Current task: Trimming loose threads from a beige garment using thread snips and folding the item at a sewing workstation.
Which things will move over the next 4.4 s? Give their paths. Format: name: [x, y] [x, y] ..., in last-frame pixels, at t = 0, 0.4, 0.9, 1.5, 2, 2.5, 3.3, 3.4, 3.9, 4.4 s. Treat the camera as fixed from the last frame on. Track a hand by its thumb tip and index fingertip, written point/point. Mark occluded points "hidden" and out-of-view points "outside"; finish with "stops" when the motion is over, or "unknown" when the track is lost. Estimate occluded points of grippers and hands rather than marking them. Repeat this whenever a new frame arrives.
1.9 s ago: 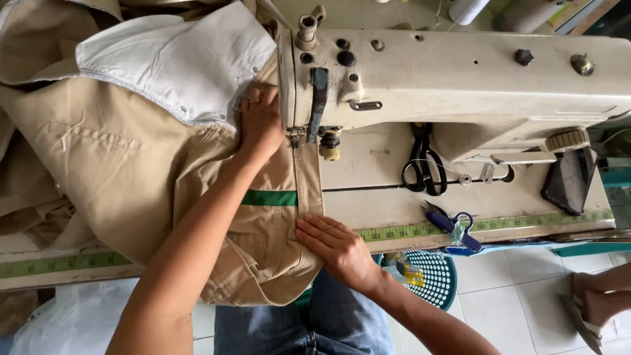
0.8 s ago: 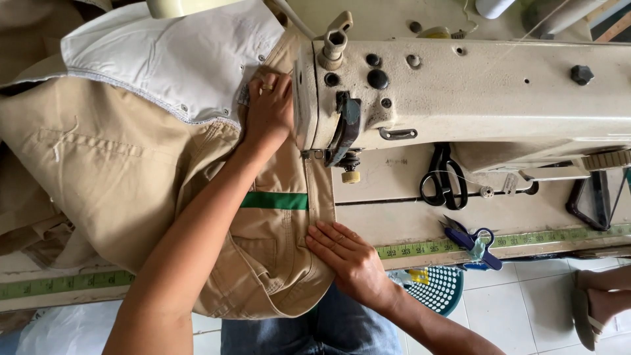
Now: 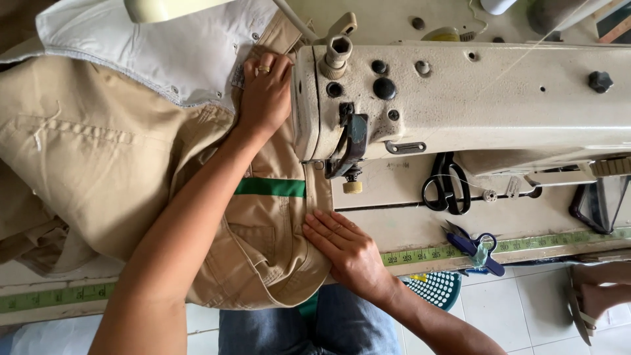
beige trousers with white pocket lining: [180, 135] [183, 120] [178, 116] [174, 121] [155, 139] [162, 135] [161, 125] [161, 123] stops
left hand: [279, 80]/[291, 63] [280, 71]/[295, 54] [278, 67]/[293, 50] [271, 98]/[285, 75] [281, 209]/[290, 193] [280, 215]/[294, 195] [274, 206]/[297, 192] [274, 200]/[294, 187] [275, 195]/[291, 183] [277, 185]/[291, 175]
right hand: [319, 244]/[302, 228] [321, 231]/[301, 216] [319, 227]/[297, 214] [308, 236]/[297, 211] [318, 242]/[295, 222] [320, 240]/[295, 220] [306, 235]/[292, 215] [308, 230]/[293, 211] [312, 220]/[294, 203] [313, 206]/[295, 193]

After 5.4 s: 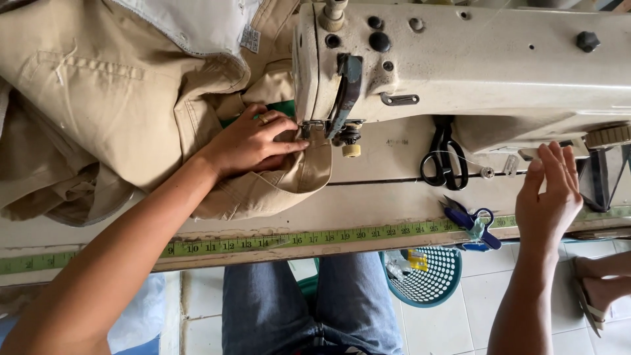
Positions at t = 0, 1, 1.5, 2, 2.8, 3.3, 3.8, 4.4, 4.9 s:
beige trousers with white pocket lining: [177, 91] [162, 118] [138, 150] [142, 147] [139, 153] [140, 148] [134, 149] [139, 156] [141, 148]
blue thread snips: [471, 224] [471, 224] [471, 224] [411, 221] [358, 232] [298, 248] [270, 251] [348, 211] [325, 214]
left hand: [283, 147]/[306, 144] [269, 192]/[288, 183] [266, 208]/[275, 194] [272, 207]/[271, 203] [315, 231]/[311, 207] [234, 210]/[252, 182] [221, 213]/[237, 179] [262, 212]/[272, 198] [248, 149]/[239, 130]

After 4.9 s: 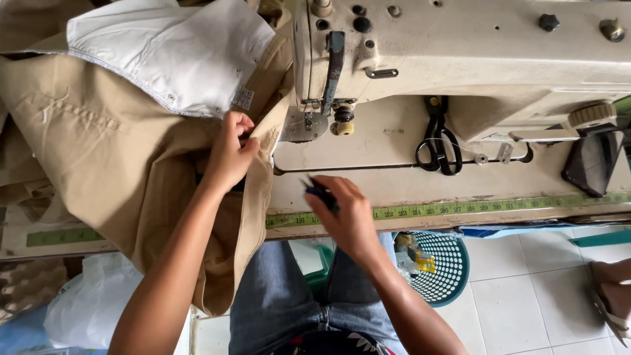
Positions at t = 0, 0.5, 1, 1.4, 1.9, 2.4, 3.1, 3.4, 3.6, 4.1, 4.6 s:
beige trousers with white pocket lining: [163, 140] [159, 141] [159, 142] [160, 142] [164, 146] [164, 146] [167, 148] [164, 150] [164, 148] [168, 143] [172, 149]
blue thread snips: [325, 197] [257, 207] [300, 168] [287, 151] [397, 176] [310, 164] [308, 164] [293, 153] [294, 154] [392, 179] [392, 179]
left hand: [256, 140]/[248, 123] [274, 136]/[268, 134] [271, 131]/[263, 131] [270, 130]/[260, 132] [295, 178]/[290, 182] [279, 152]/[276, 153] [273, 128]/[273, 131] [274, 128]/[273, 130] [271, 126]/[272, 129] [321, 180]/[313, 179] [315, 164]/[321, 154]
right hand: [309, 195]/[313, 178] [255, 217]/[260, 199] [285, 171]/[297, 156] [281, 154]/[288, 147] [380, 172]/[394, 163] [304, 170]/[312, 157] [296, 169]/[308, 153] [288, 162]/[300, 152] [289, 162]/[299, 155] [307, 197]/[313, 158] [432, 271]/[426, 274]

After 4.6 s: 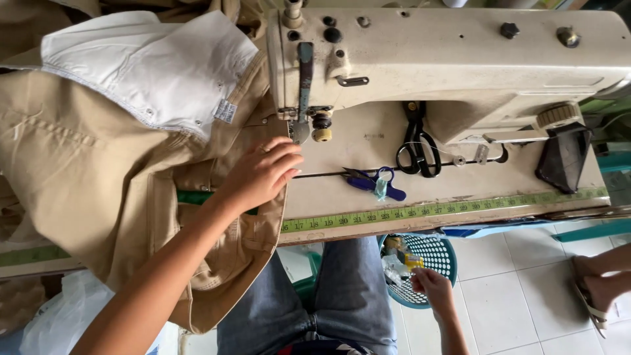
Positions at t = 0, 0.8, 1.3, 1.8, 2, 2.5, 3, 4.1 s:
beige trousers with white pocket lining: [148, 158] [140, 151] [142, 152] [146, 143] [161, 145] [166, 145] [170, 141] [168, 140]
left hand: [296, 169]/[301, 159] [277, 151]/[281, 142] [254, 138]/[268, 129] [269, 118]/[283, 111] [274, 116]/[278, 110] [274, 115]/[281, 79] [275, 112]/[281, 77] [285, 176]/[297, 156]
right hand: [418, 271]/[412, 274] [298, 153]/[303, 149] [311, 148]/[313, 137] [272, 185]/[271, 159] [287, 192]/[286, 166] [291, 187]/[289, 161] [294, 186]/[293, 160] [475, 146]/[471, 145]

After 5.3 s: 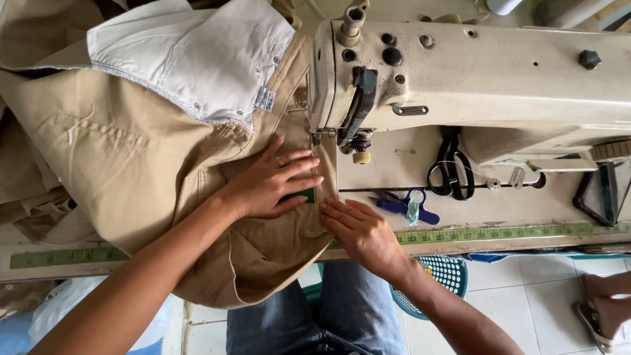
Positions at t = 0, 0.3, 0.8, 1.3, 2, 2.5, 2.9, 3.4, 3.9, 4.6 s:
beige trousers with white pocket lining: [187, 153] [191, 142] [194, 131] [193, 129] [189, 126] [195, 125] [194, 118] [194, 110] stops
left hand: [306, 196]/[321, 182] [304, 186]/[318, 171] [304, 169]/[320, 154] [307, 192]/[321, 178] [294, 205]/[301, 189] [296, 209]/[320, 194] [293, 198]/[318, 184] [291, 188]/[311, 174] [291, 179]/[309, 167] [296, 178]/[320, 163]
right hand: [325, 225]/[320, 220] [326, 215]/[322, 210] [328, 202]/[322, 195] [329, 220]/[318, 202] [328, 197]/[319, 187] [328, 200]/[321, 190] [326, 190]/[320, 182] [330, 182]/[321, 172] [330, 174]/[322, 165] [541, 173]/[546, 164]

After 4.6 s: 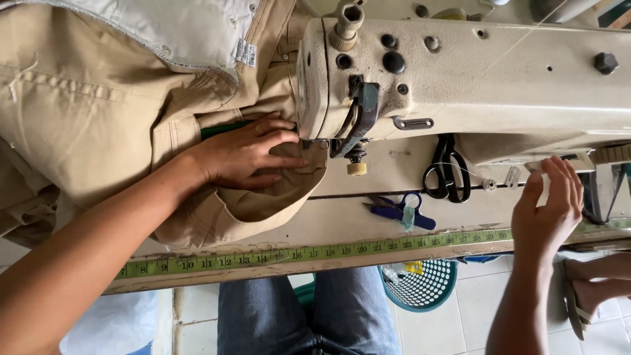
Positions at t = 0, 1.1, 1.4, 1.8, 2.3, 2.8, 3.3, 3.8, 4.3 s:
beige trousers with white pocket lining: [165, 106] [162, 106] [156, 108] [159, 113] [141, 158] [126, 167] [124, 169] [121, 173] [119, 181]
blue thread snips: [402, 214] [402, 214] [402, 214] [402, 214] [402, 214] [391, 220] [305, 240] [313, 273] [288, 274]
left hand: [282, 179]/[308, 163] [280, 176]/[305, 160] [278, 177]/[303, 161] [278, 183]/[303, 162] [246, 247]/[273, 223] [290, 209]/[285, 202] [281, 202]/[282, 200] [291, 214]/[304, 182] [228, 223]/[241, 192]

